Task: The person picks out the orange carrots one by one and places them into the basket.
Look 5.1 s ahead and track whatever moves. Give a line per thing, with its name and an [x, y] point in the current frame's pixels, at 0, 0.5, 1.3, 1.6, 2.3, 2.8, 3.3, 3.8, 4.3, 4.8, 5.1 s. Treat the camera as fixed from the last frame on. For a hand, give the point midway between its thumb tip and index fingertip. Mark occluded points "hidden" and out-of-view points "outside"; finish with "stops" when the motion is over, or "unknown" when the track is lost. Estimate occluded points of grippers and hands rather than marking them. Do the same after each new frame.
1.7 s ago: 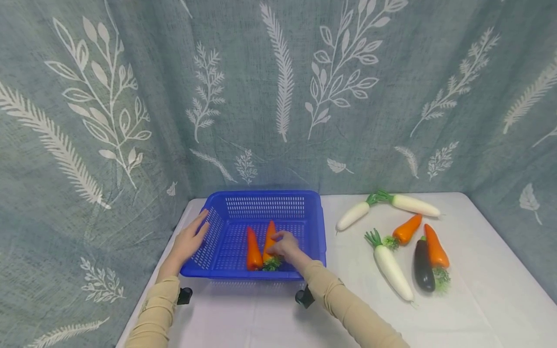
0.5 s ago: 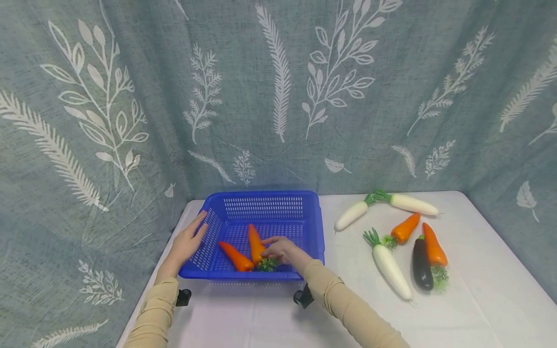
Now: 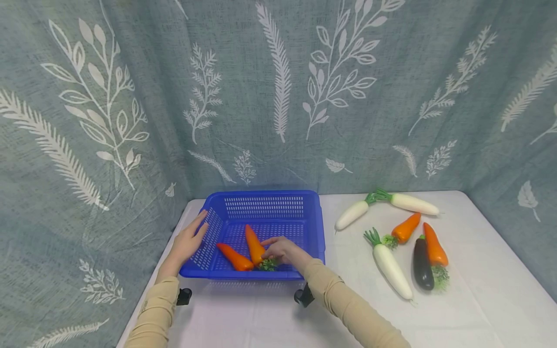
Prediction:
right hand: [251, 249] [253, 247] [253, 238] [254, 235] [255, 231] [257, 227] [258, 225] [264, 224] [272, 222] [282, 219] [288, 217]

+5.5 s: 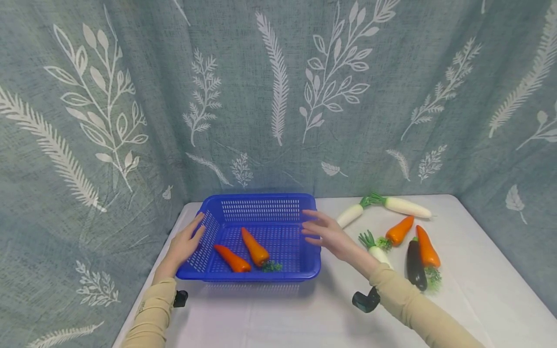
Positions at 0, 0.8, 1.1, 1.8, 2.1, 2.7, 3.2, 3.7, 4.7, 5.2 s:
right hand: [294, 217] [314, 216] [321, 216] [343, 215] [355, 211] [377, 209] [384, 215] [378, 222] [375, 224] [374, 224]

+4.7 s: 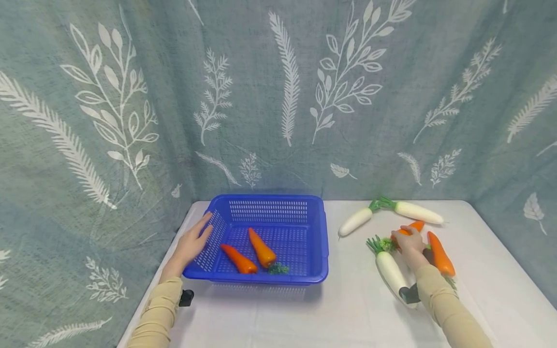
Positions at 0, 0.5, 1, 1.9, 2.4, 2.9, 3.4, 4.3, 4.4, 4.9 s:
orange carrot with light green leaves: [409, 232] [410, 231] [410, 232] [409, 233] [408, 232] [410, 227] [413, 220] [403, 213] [401, 214] [392, 218]
right hand: [385, 229] [384, 229] [384, 229] [384, 229] [384, 227] [388, 223] [392, 215] [383, 209] [382, 210] [373, 213]

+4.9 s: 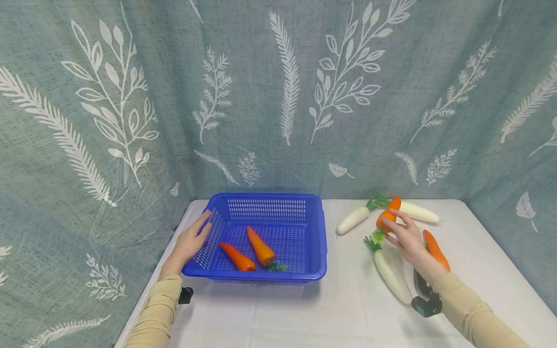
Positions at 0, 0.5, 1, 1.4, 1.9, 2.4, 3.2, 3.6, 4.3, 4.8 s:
orange carrot with light green leaves: [389, 216] [381, 215] [371, 215] [363, 215] [354, 215] [345, 215] [328, 213] [321, 214] [299, 215] [293, 221]
right hand: [370, 211] [363, 213] [354, 213] [347, 214] [339, 215] [331, 215] [317, 214] [309, 215] [288, 218] [280, 222]

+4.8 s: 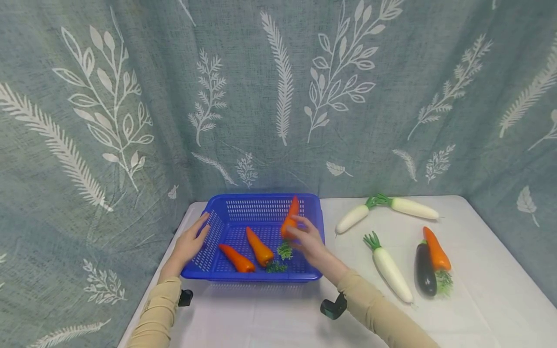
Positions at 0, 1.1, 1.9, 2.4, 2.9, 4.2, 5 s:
orange carrot with light green leaves: [291, 220] [280, 240] [275, 243] stops
right hand: [277, 222] [267, 237] [261, 245] [261, 246] [262, 245] [266, 240] [269, 236]

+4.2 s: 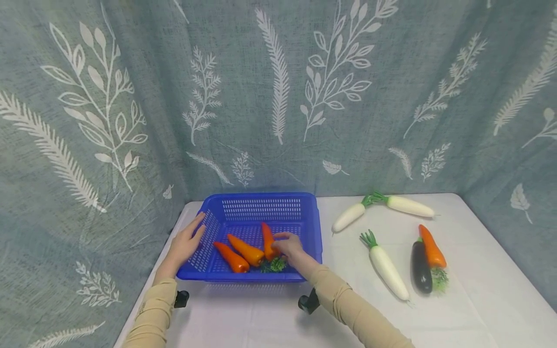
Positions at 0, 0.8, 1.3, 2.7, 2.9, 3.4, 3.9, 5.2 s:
right hand: [262, 240] [265, 236] [264, 235] [277, 229] [279, 229] [292, 226] [308, 222] [368, 221]

